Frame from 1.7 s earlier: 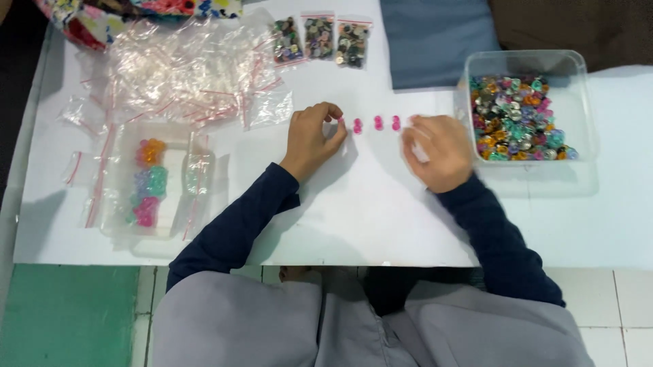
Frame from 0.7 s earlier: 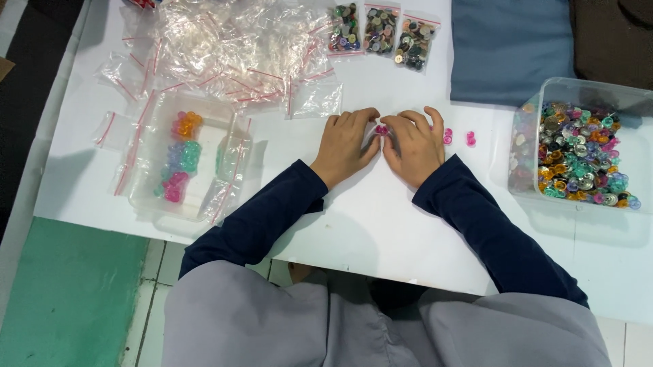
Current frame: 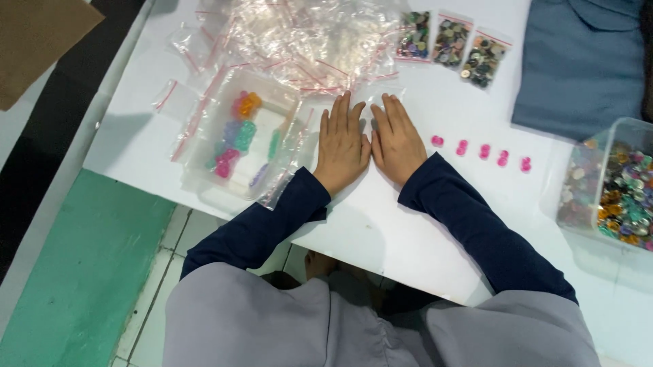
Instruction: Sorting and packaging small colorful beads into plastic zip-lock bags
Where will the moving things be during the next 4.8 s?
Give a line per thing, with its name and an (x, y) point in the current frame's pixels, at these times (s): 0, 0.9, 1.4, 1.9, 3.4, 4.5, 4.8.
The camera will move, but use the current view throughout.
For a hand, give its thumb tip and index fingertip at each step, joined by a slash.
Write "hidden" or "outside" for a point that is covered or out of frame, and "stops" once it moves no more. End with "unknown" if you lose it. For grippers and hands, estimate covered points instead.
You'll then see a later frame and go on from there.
small clear zip-lock bag: (375, 96) (402, 148) (460, 169) (450, 150) (435, 150) stops
left hand: (362, 138)/(363, 106) (403, 149)/(399, 136) (471, 184)/(481, 169) (473, 140)/(476, 146) (473, 131)/(479, 145) (467, 154)/(478, 154) (463, 156)/(477, 149)
right hand: (374, 129)/(372, 105) (415, 148)/(397, 144) (471, 172)/(457, 177) (482, 151)/(485, 145) (475, 149)/(477, 148) (455, 167)/(463, 153) (455, 167)/(454, 166)

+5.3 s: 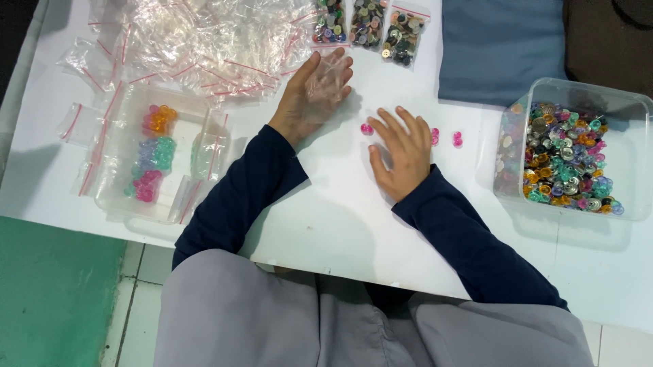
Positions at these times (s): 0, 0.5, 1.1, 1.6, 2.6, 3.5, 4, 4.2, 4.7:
small clear zip-lock bag: (326, 84) (337, 93) (365, 139) (363, 114) (385, 141) (393, 137) (381, 116) stops
pair of pink beads: (366, 128) (381, 128) (399, 127) (366, 125) hidden hidden hidden hidden hidden
pair of pink beads: (390, 131) (390, 131) (390, 131) (390, 131) (439, 136) hidden hidden hidden hidden
left hand: (317, 56)/(340, 52) (337, 68)/(362, 70) (380, 123)/(400, 128) (358, 85)/(386, 96) (396, 128)/(419, 131) (407, 117)/(424, 116) (387, 80)/(407, 85) stops
right hand: (373, 145)/(370, 120) (369, 143)/(363, 142) (397, 133)/(400, 121) (400, 132)/(399, 117) (431, 142)/(446, 140) (433, 148)/(435, 136) (408, 141)/(401, 137) (404, 141)/(400, 136) (404, 139)/(408, 134)

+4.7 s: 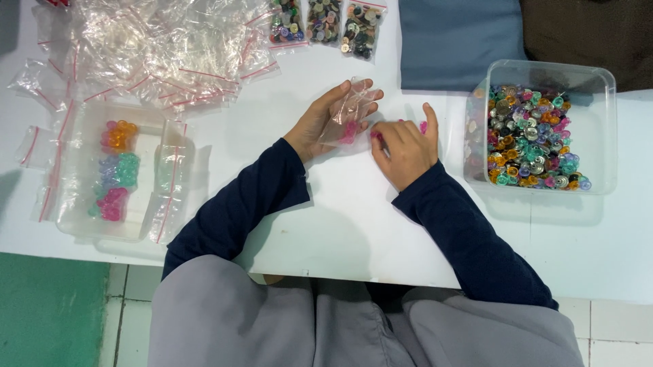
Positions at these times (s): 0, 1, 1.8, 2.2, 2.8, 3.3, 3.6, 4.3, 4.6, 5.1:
small clear zip-lock bag: (348, 114) (353, 124) (365, 139) (358, 130) (361, 139) (360, 120) (375, 134) (387, 124) (396, 110) (395, 108)
pair of pink beads: (423, 127) hidden hidden hidden (404, 120) hidden hidden hidden hidden hidden
left hand: (350, 80)/(373, 82) (354, 85)/(382, 96) (377, 124)/(394, 124) (364, 100)/(389, 111) (376, 115)/(395, 117) (358, 86)/(383, 93) (369, 102)/(398, 104) (378, 133)/(384, 120) (383, 125)/(383, 111) (388, 138)/(384, 121)
right hand: (373, 134)/(375, 129) (393, 131)/(392, 109) (395, 127)/(406, 116) (408, 122)/(419, 97) (400, 122)/(400, 110) (395, 123)/(396, 109) (368, 147)/(377, 133) (379, 129)/(383, 116) (392, 118)/(393, 110) (398, 118)/(395, 108)

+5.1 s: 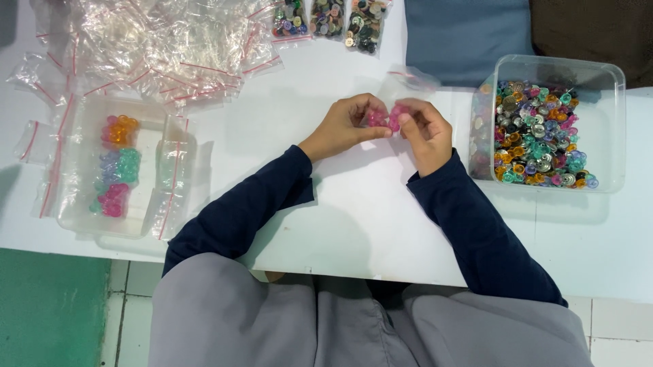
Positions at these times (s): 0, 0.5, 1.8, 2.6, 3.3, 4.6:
small clear zip-lock bag: (399, 103) (403, 104) (415, 101) (408, 97) (411, 105) (404, 107)
left hand: (392, 134)/(387, 116) (388, 132)/(388, 113) (390, 125)/(390, 108) (383, 118)/(386, 111) (390, 121)/(391, 110) (387, 114)/(390, 108)
right hand: (402, 113)/(399, 103) (403, 117)/(403, 113) (397, 118)/(393, 116) (402, 116)/(402, 111) (398, 124)/(405, 114) (408, 112)/(405, 106)

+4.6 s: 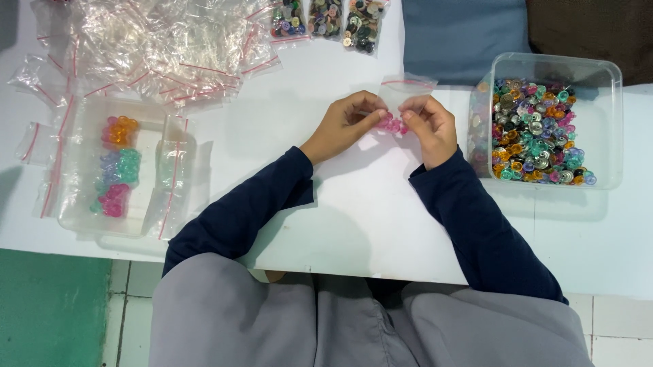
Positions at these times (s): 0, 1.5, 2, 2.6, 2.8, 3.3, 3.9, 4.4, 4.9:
small clear zip-lock bag: (402, 106) (410, 117) (411, 117) (409, 112) (411, 110) (408, 112) (397, 122) (397, 119) (404, 109)
left hand: (385, 113)/(387, 108) (390, 139)/(393, 114) (389, 134)/(391, 114) (382, 117)/(384, 117) (383, 112)/(386, 114) (386, 132)/(387, 107) (381, 135)/(386, 117) (382, 133)/(386, 117) (388, 134)/(387, 116)
right hand: (406, 112)/(403, 105) (401, 122)/(400, 117) (398, 122)/(404, 106) (396, 117)/(399, 111) (397, 116)/(400, 110) (396, 118)/(402, 102) (386, 122)/(397, 108) (388, 121)/(394, 111) (399, 114)/(403, 110)

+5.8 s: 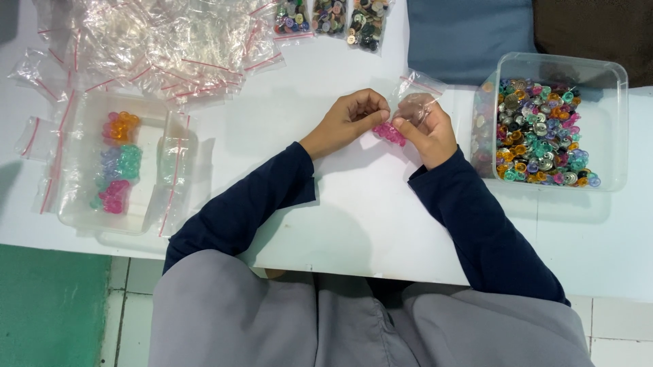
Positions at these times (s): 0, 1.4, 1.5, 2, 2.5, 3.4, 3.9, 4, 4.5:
small clear zip-lock bag: (407, 108) (383, 134) (384, 134) (381, 139) (381, 145) (350, 155) (164, 182) (115, 175) (114, 132)
left hand: (387, 114)/(391, 111) (378, 107)/(375, 114) (378, 106)/(375, 113) (386, 115)/(383, 118) (389, 118)/(384, 120) (334, 175)/(331, 156) (139, 204)/(118, 197) (95, 203)/(78, 199) (116, 172)/(100, 177)
right hand: (397, 120)/(404, 105) (406, 106)/(390, 124) (407, 105)/(394, 125) (396, 112)/(388, 129) (392, 117)/(386, 126) (350, 157)/(352, 152) (158, 189)/(168, 168) (99, 179)/(114, 159) (133, 110)/(122, 116)

